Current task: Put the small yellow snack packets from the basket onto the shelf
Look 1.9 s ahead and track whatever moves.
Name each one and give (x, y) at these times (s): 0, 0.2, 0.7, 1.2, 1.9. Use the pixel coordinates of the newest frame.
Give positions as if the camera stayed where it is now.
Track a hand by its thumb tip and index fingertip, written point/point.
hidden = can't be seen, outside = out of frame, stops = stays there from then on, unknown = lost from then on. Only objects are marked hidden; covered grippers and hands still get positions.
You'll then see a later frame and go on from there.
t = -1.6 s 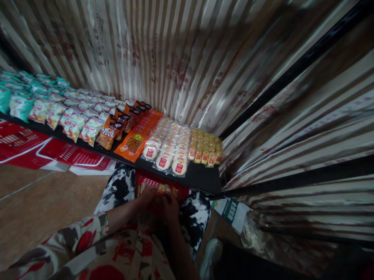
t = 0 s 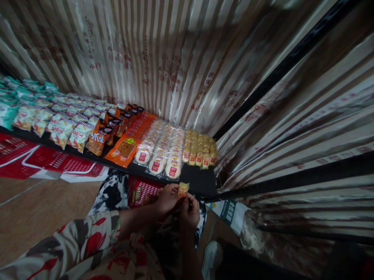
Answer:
small yellow snack packet: (183, 189) (188, 186) (192, 180) (194, 176) (190, 162)
left hand: (182, 194)/(183, 190) (184, 193)/(185, 188) (190, 188)/(192, 183) unknown
right hand: (186, 198)/(186, 195) (189, 195)/(191, 192) (190, 187)/(196, 181) (191, 180)/(198, 175) (188, 168)/(192, 163)

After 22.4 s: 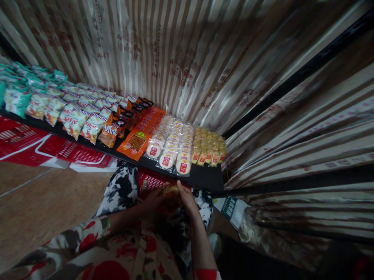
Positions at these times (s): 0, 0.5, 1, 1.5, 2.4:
small yellow snack packet: (171, 191) (177, 190) (187, 191) (194, 190) (205, 186)
right hand: (178, 180)/(174, 191) (184, 180)/(183, 195) (194, 185)/(190, 190) (201, 189)/(194, 188) (203, 189)/(205, 182)

